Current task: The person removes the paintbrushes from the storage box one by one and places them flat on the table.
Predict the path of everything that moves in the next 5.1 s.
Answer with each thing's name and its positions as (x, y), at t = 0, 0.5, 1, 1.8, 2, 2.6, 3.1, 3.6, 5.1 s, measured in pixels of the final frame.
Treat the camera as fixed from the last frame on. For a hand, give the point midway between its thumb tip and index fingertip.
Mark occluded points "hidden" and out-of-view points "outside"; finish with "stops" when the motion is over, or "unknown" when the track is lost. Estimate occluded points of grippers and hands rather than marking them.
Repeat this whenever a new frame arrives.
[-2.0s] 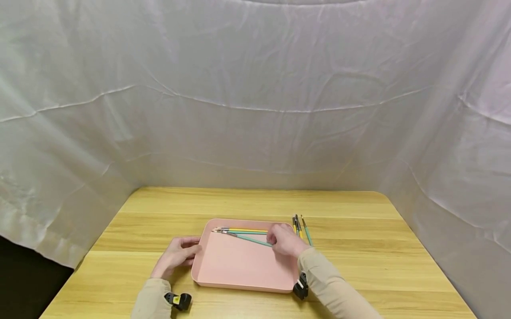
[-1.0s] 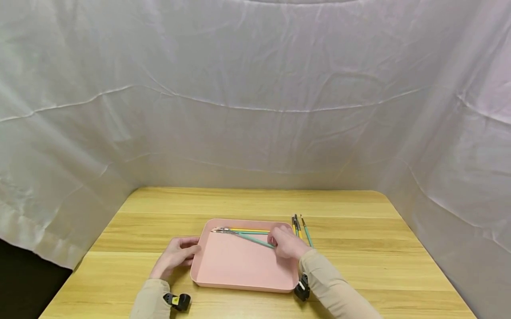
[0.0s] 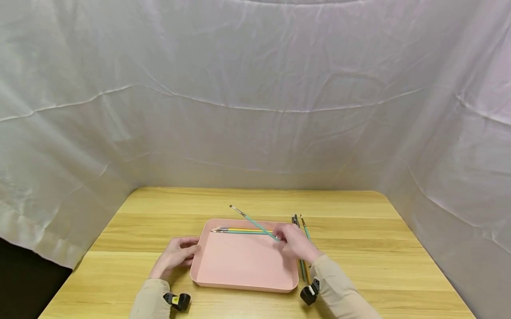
teal paintbrush: (260, 227) (271, 219) (284, 215) (300, 218) (301, 218) (302, 220) (302, 221) (304, 227) (305, 236)
right hand: (280, 242) (288, 240) (291, 235) (301, 237) (302, 236) (302, 237) (302, 237) (306, 241) (307, 249)

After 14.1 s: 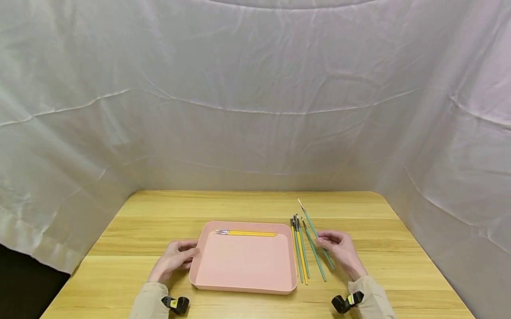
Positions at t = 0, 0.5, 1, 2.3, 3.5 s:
teal paintbrush: (316, 234) (319, 235) (320, 239) (318, 245) (319, 250)

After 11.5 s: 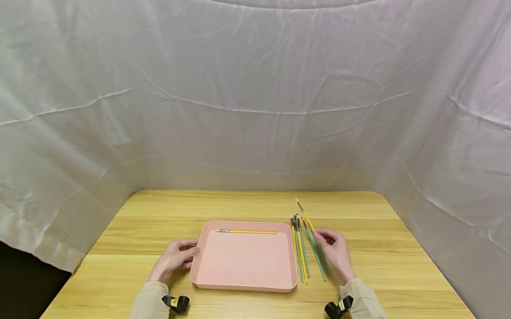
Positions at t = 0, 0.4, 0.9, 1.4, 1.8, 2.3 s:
yellow paintbrush: (314, 231) (319, 234) (323, 241) (323, 244) stops
right hand: (316, 233) (321, 235) (325, 243) (325, 246) (323, 246) (322, 242)

